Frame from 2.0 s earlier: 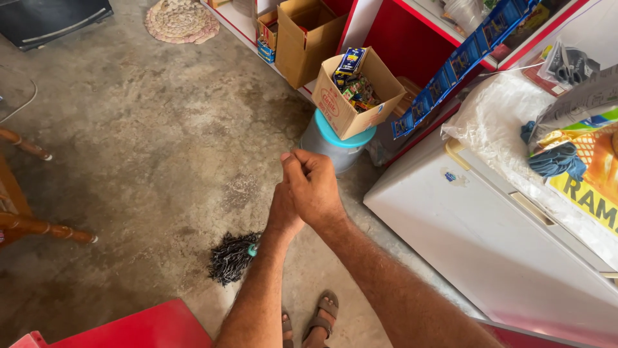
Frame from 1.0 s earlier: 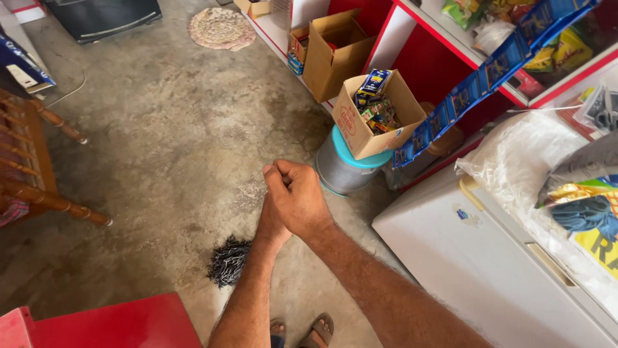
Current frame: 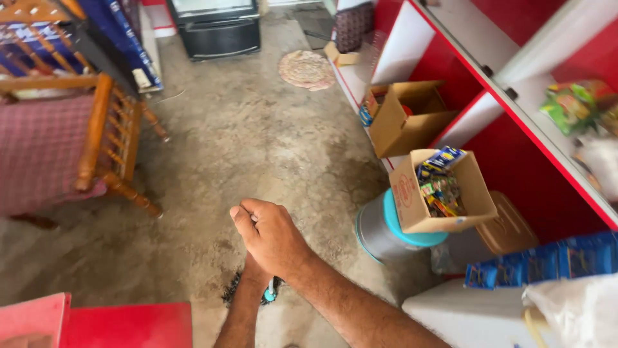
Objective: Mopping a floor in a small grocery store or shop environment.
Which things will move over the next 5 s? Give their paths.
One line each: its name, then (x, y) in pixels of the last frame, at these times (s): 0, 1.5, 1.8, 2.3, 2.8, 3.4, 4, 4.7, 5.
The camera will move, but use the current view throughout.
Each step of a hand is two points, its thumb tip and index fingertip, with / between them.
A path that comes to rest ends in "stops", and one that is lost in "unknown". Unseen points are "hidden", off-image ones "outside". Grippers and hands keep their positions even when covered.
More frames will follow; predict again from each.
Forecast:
black string mop with teal collar: (270, 289) (258, 277) (257, 281) (257, 298) (264, 306) (283, 299) (274, 308) (276, 332) (280, 335)
left hand: (281, 228)/(281, 219) (286, 199)/(283, 197) (285, 198)/(273, 189) (280, 203)/(278, 196) (274, 208)/(271, 200) (275, 217)/(264, 214) (269, 219)/(259, 216) (269, 225)/(267, 224) (266, 223)/(264, 224)
right hand: (233, 209)/(252, 226) (246, 177)/(263, 198) (244, 181)/(263, 201) (243, 182)/(262, 204) (241, 197)/(263, 214) (241, 212)/(265, 225) (232, 224)/(260, 235) (225, 227)/(254, 238) (222, 229)/(252, 239)

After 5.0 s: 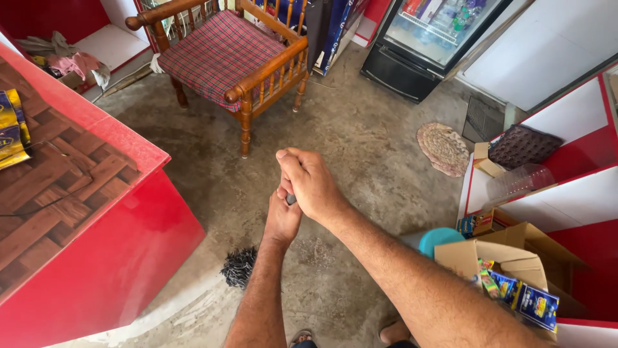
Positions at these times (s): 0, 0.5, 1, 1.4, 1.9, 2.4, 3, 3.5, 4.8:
black string mop with teal collar: (239, 266) (246, 279) (257, 289) (238, 285) (209, 256) (205, 245) (293, 257) (317, 269) (308, 246)
left hand: (305, 192)/(303, 192) (315, 205)/(312, 207) (323, 227)/(317, 229) (320, 228)/(318, 226) (308, 236)/(301, 234) (295, 248)/(290, 249) (358, 300)/(355, 295) (387, 325)/(379, 323) (356, 280)/(350, 282)
right hand: (281, 152)/(291, 179) (296, 170)/(304, 196) (314, 197)/(317, 225) (307, 199)/(303, 225) (281, 186)/(273, 209) (278, 200)/(272, 222) (337, 256)/(330, 281) (430, 294)/(407, 313) (387, 229)/(372, 248)

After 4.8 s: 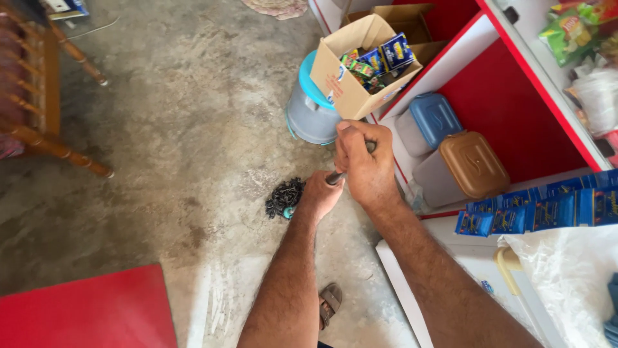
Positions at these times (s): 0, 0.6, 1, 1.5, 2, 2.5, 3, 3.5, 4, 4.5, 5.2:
black string mop with teal collar: (287, 203) (310, 134) (328, 107) (331, 105) (349, 99) (389, 140) (378, 121) (378, 114) (387, 120) (401, 137) (435, 158)
left hand: (342, 180)/(338, 185) (375, 158)/(368, 165) (380, 152)/(373, 156) (380, 153)/(371, 157) (387, 140)/(382, 140) (402, 194)/(404, 192) (410, 168)/(400, 171) (409, 164)/(398, 162) (400, 164)/(396, 162) (399, 160)/(400, 167) (391, 147)/(393, 157)
right hand: (343, 125)/(346, 155) (387, 103)/(370, 114) (395, 82)/(378, 107) (404, 83)/(389, 110) (418, 97)/(397, 111) (422, 133)/(410, 153) (467, 118)/(445, 138) (456, 116)/(440, 134) (447, 117)/(430, 135) (440, 130)/(429, 148) (434, 122)/(425, 139)

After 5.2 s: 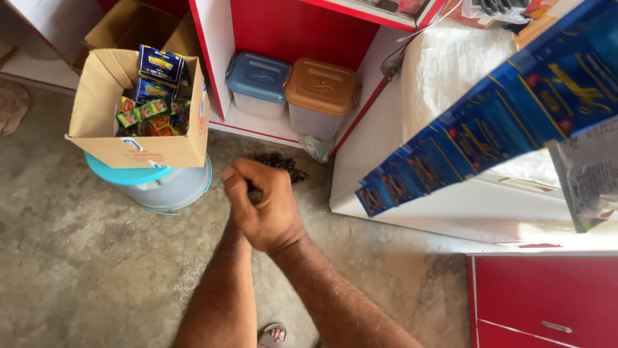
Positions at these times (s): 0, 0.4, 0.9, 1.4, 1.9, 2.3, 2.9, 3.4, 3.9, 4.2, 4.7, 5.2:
black string mop with teal collar: (280, 165) (263, 164) (268, 176) (241, 165) (278, 144) (218, 186) (208, 213) (219, 210) (273, 193) (238, 245) (274, 322) outside
left hand: (241, 178)/(254, 184) (220, 170)/(229, 191) (262, 150)/(264, 165) (301, 163)/(297, 168) (278, 157)/(284, 172) (277, 177)/(270, 187) (285, 184)/(277, 198) (275, 164)/(285, 166) (328, 180)/(323, 183) (306, 192)/(304, 199) (317, 238)/(306, 246) (350, 258)/(339, 267)
right hand: (226, 171)/(241, 192) (190, 150)/(198, 175) (246, 133)/(256, 164) (281, 103)/(279, 140) (256, 93)/(261, 130) (293, 108)/(288, 147) (301, 107)/(299, 142) (208, 125)/(227, 160) (287, 128)/(297, 160) (305, 117)/(312, 157) (313, 248)/(320, 286) (433, 288)/(449, 316)

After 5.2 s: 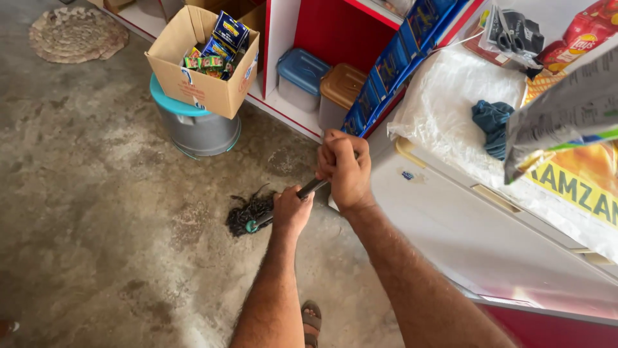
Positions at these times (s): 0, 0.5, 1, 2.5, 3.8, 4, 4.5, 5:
black string mop with teal collar: (253, 220) (270, 242) (336, 209) outside outside outside outside outside
left hand: (311, 188)/(302, 197) (324, 208)/(320, 213) (368, 193)/(361, 198) (255, 283)/(252, 288) (226, 313)/(229, 312) (239, 298)/(240, 300) (248, 315)/(244, 312) (245, 322)/(241, 321)
right hand: (333, 142)/(338, 164) (355, 179)/(367, 201) (390, 185)/(381, 189) (274, 252)/(288, 269) (194, 346)/outside outside outside outside

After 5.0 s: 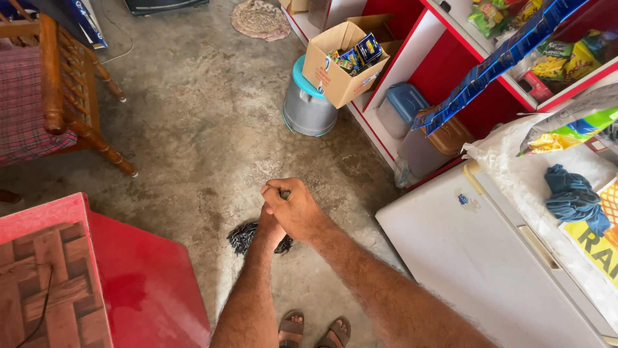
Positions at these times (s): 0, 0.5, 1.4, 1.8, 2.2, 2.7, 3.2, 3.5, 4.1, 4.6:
black string mop with teal collar: (244, 237) (247, 242) (268, 249) (270, 255) (266, 263) (316, 284) (426, 347) outside outside hidden
left hand: (297, 203)/(293, 203) (298, 206)/(294, 207) (296, 214)/(302, 213) (312, 220)/(307, 216) (274, 214)/(288, 210) (325, 220)/(308, 211) (369, 267)/(338, 258) outside/(342, 341) outside unknown
right hand: (264, 190)/(267, 204) (268, 199)/(270, 212) (283, 226)/(295, 236) (294, 229)/(297, 238) (268, 240)/(280, 249) (327, 259)/(339, 264) outside outside unknown

